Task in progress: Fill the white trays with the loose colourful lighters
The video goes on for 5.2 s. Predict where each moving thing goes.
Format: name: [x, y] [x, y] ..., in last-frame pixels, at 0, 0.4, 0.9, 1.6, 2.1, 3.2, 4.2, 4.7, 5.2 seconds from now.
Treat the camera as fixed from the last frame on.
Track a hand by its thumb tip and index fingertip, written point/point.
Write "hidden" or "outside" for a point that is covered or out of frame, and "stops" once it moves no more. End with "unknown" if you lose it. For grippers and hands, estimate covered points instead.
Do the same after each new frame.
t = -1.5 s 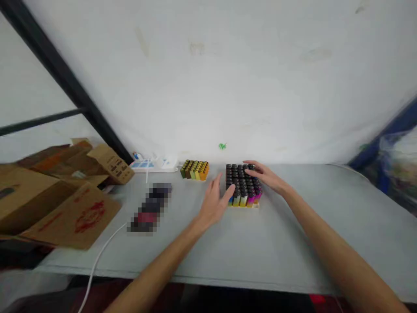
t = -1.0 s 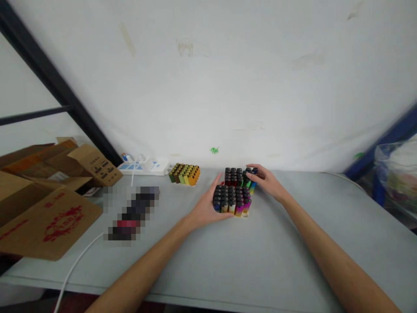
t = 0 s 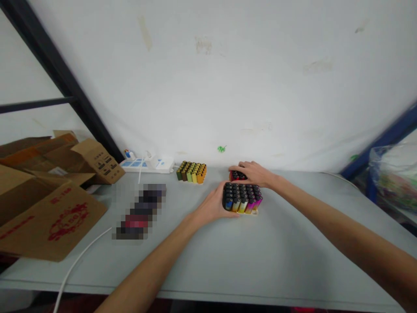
white lighter tray: [242, 202] [242, 201] [228, 186] [232, 181] stops
white lighter tray: [242, 177] [251, 177] [273, 187] [262, 201] [263, 204] [276, 208] [263, 207] stops
left hand: [239, 218]/[234, 185] [239, 218]/[233, 189] [227, 198]/[216, 169] [232, 191]/[218, 163] [232, 183]/[226, 163] [252, 201]/[251, 196] [275, 228]/[258, 182] [273, 228]/[258, 185] [274, 228]/[261, 185]
right hand: [234, 182]/[229, 171] [240, 179]/[241, 169] [260, 181]/[262, 172] [248, 199]/[248, 186] [250, 202]/[248, 185] [259, 194]/[261, 185] [259, 180]/[258, 194] [262, 180]/[262, 194] [265, 183]/[259, 185]

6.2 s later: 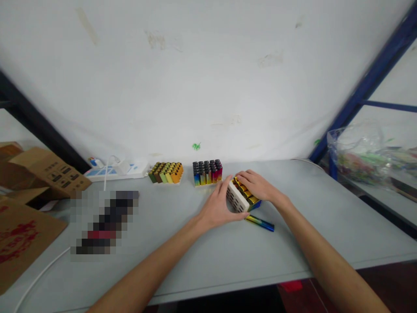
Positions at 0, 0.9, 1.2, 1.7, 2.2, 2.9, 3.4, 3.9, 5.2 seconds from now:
pile of colourful lighters: hidden [252, 191] [251, 191] [254, 192] [254, 194] [261, 192] [256, 191] stops
left hand: [247, 215]/[233, 176] [246, 214]/[232, 175] [246, 214]/[233, 176] [246, 214]/[233, 176] [245, 214]/[233, 175] [244, 214]/[234, 176] [245, 214]/[234, 176] [245, 214]/[234, 177] [238, 219]/[228, 181]
right hand: [239, 182]/[233, 184] [242, 172]/[240, 179] [245, 173]/[241, 178] [251, 173]/[247, 180] [248, 175]/[246, 177] [233, 188]/[227, 187] [242, 181]/[235, 183] [244, 177]/[239, 182] [237, 189]/[230, 188]

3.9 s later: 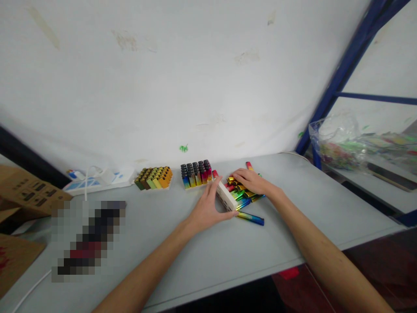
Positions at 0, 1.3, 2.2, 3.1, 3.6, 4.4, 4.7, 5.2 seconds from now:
white lighter tray: [196, 177] [196, 177] [196, 177] [196, 177] [192, 181] [196, 206] [205, 204] [215, 201]
white lighter tray: [226, 197] [220, 200] [210, 201] [177, 226] [157, 203] stops
pile of colourful lighters: [245, 189] [244, 188] [249, 190] [254, 192] stops
left hand: [236, 212]/[223, 177] [229, 219]/[217, 181] [219, 219]/[213, 186] [172, 245]/[173, 216] [159, 209]/[152, 196] [203, 218]/[185, 187] [214, 210]/[193, 177] [224, 205]/[211, 171]
right hand: [233, 175]/[229, 181] [228, 189]/[221, 187] [222, 192]/[215, 187] [200, 182]/[196, 169] [179, 184]/[183, 166] [183, 187]/[194, 181] [191, 177]/[202, 178] [211, 173]/[214, 176]

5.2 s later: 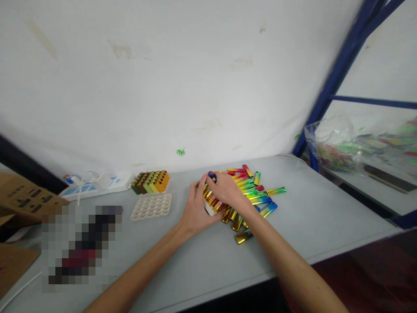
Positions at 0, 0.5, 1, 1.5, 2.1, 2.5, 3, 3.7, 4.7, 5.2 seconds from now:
pile of colourful lighters: [250, 197] [250, 197] [250, 197] [250, 197] [243, 203] stops
left hand: [221, 209]/[207, 174] [226, 210]/[213, 176] [228, 211]/[217, 178] [228, 210]/[215, 177] [229, 210]/[214, 177] [229, 211]/[215, 177] [229, 211]/[215, 179] [226, 212]/[214, 183] [226, 213]/[211, 179] [227, 212]/[212, 179]
right hand: [207, 177]/[211, 180] [217, 177]/[214, 174] [223, 176]/[215, 175] [216, 179]/[214, 175] [222, 176]/[223, 174] [228, 174]/[230, 173] [231, 174]/[232, 174] [235, 176]/[235, 176] [223, 184]/[217, 181] [232, 181]/[225, 179]

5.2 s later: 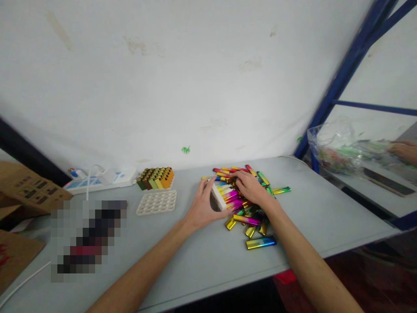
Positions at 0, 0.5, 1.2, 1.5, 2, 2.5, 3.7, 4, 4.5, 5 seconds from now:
white lighter tray: [218, 197] [218, 198] [216, 199] [215, 199] [215, 199] [203, 207] [179, 237] [159, 246] [156, 240] [188, 211]
white lighter tray: [156, 203] [156, 203] [156, 203] [156, 203] [156, 203] [156, 203] [156, 203] [156, 203] [185, 211] hidden
left hand: [232, 209]/[218, 176] [231, 212]/[218, 178] [229, 216]/[218, 179] [226, 213]/[217, 181] [229, 215]/[218, 182] [216, 221]/[207, 194] [172, 267]/[171, 233] [149, 272]/[150, 252] [153, 255]/[138, 260] [187, 224]/[183, 216]
right hand: [236, 179]/[229, 178] [222, 189]/[213, 189] [217, 193]/[209, 191] [222, 190]/[215, 188] [215, 200]/[208, 192] [220, 189]/[213, 185] [215, 194]/[209, 190] [177, 212]/[170, 204] [193, 222]/[190, 208] [237, 263]/[227, 233]

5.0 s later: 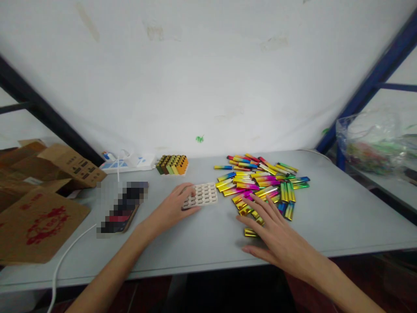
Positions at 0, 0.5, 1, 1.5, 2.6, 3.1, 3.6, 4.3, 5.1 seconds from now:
white lighter tray: [200, 196] [198, 194] [201, 189] [198, 191] [211, 196] [211, 196] [211, 197] [207, 199] [207, 198]
blue and gold lighter: [251, 233] [261, 215] stops
gold metallic lighter: hidden hidden hidden [258, 171] [233, 166] [217, 177] [212, 173] [195, 186] [195, 184]
left hand: [199, 207]/[196, 199] [196, 205]/[190, 199] [196, 201]/[194, 189] [195, 202]/[190, 190] [207, 212]/[202, 194] [204, 213]/[202, 191] [200, 215]/[201, 194] [201, 214]/[194, 198] [200, 212]/[191, 198]
right hand: [243, 245]/[236, 219] [255, 219]/[249, 195] [253, 173]/[252, 170] [250, 174]/[249, 175] [231, 153]/[233, 156] [209, 173]/[224, 186] [206, 176]/[207, 177] [195, 185]/[195, 184] [197, 189]/[195, 185]

